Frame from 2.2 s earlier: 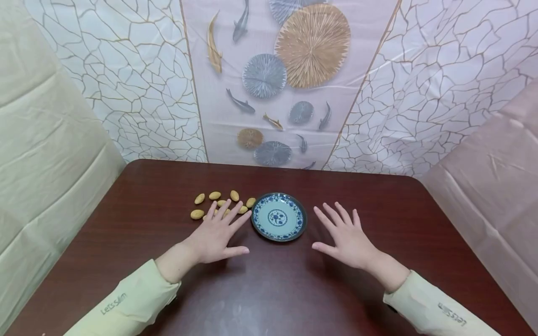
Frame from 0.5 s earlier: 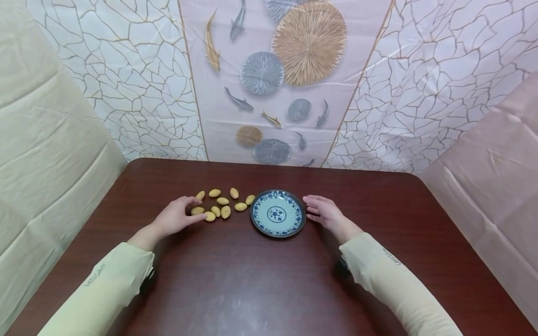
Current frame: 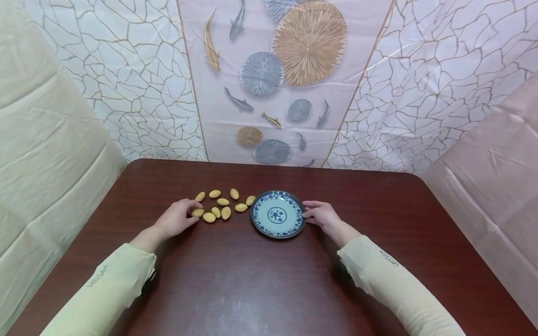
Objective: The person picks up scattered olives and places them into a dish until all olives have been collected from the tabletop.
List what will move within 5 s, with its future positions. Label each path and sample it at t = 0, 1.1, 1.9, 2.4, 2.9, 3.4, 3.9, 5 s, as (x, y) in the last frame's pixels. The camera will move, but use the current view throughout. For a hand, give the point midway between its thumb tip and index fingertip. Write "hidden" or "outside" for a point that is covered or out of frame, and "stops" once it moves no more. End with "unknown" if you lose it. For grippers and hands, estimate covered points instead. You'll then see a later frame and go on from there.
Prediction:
yellow olive: (198, 213) (197, 213) (207, 196) (225, 191) (248, 191) (268, 191) (281, 196) (283, 207)
left hand: (207, 212) (205, 211) (215, 195) (232, 189) (253, 189) (272, 190) (285, 195) (289, 204)

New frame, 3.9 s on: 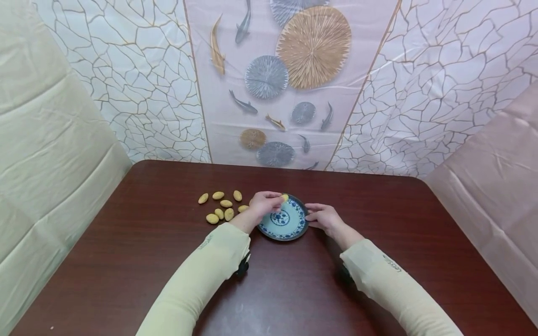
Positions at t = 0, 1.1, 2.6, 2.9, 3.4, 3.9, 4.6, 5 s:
yellow olive: (284, 198) (286, 209) stops
yellow olive: (213, 218) (213, 218) (213, 218) (213, 218) (213, 218) (214, 218) (215, 214) (223, 208)
left hand: (288, 197) (292, 206) (233, 189) (223, 199) (220, 211) (221, 216) (222, 211) (229, 206)

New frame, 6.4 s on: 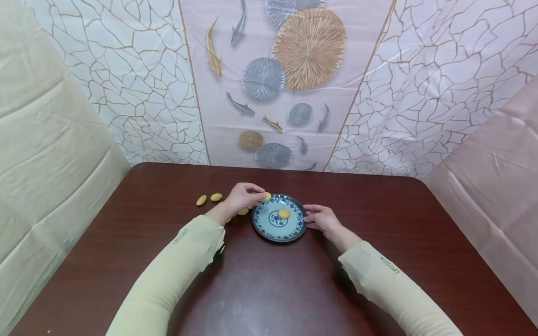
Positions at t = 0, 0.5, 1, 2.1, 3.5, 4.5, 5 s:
yellow olive: (266, 197) (276, 199) (281, 204) stops
left hand: (271, 194) (281, 197) (286, 200) (282, 197) (222, 186) (208, 191) (211, 197)

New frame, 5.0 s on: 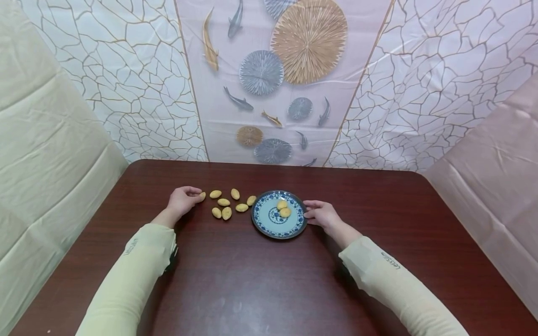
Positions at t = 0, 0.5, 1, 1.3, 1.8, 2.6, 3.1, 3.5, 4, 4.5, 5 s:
yellow olive: (201, 196) (200, 194) (203, 189) (211, 187) (231, 185) (259, 192) (270, 197) (273, 200) (277, 205) stops
left hand: (210, 194) (210, 192) (211, 185) (218, 184) (238, 183) (265, 189) (276, 195) (279, 199) (283, 202) (280, 198) (256, 181)

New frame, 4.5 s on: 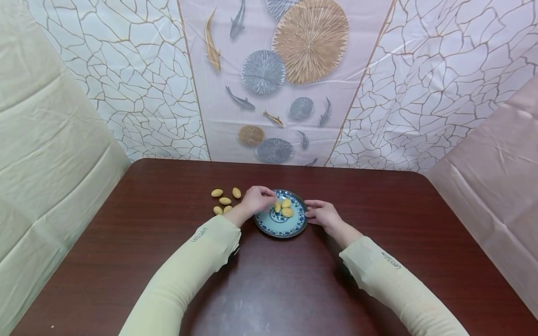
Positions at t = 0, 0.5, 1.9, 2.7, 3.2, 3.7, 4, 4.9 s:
yellow olive: (217, 193) hidden (217, 192) (221, 188) (232, 187) (244, 189) (251, 190) (270, 200)
left hand: (281, 197) (257, 180) (223, 191) (227, 187) (236, 185) (249, 185) (256, 186) (275, 197)

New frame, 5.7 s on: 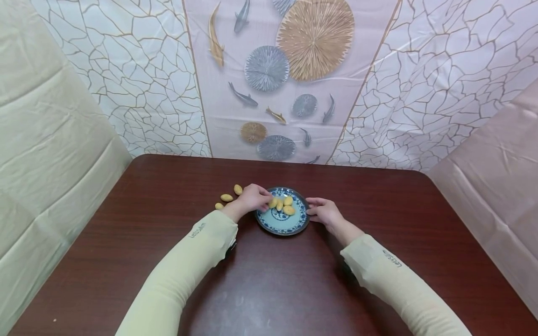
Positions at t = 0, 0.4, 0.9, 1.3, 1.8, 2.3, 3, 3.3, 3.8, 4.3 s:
yellow olive: (273, 203) (274, 220) stops
yellow olive: (219, 206) (219, 206) (219, 206) (219, 206) (219, 206) (219, 206) (220, 209) (221, 208) (224, 199) (234, 196)
left hand: (278, 199) (276, 193) (255, 181) (241, 184) (230, 192) (228, 204) (228, 208) (229, 206) (230, 199) (241, 194)

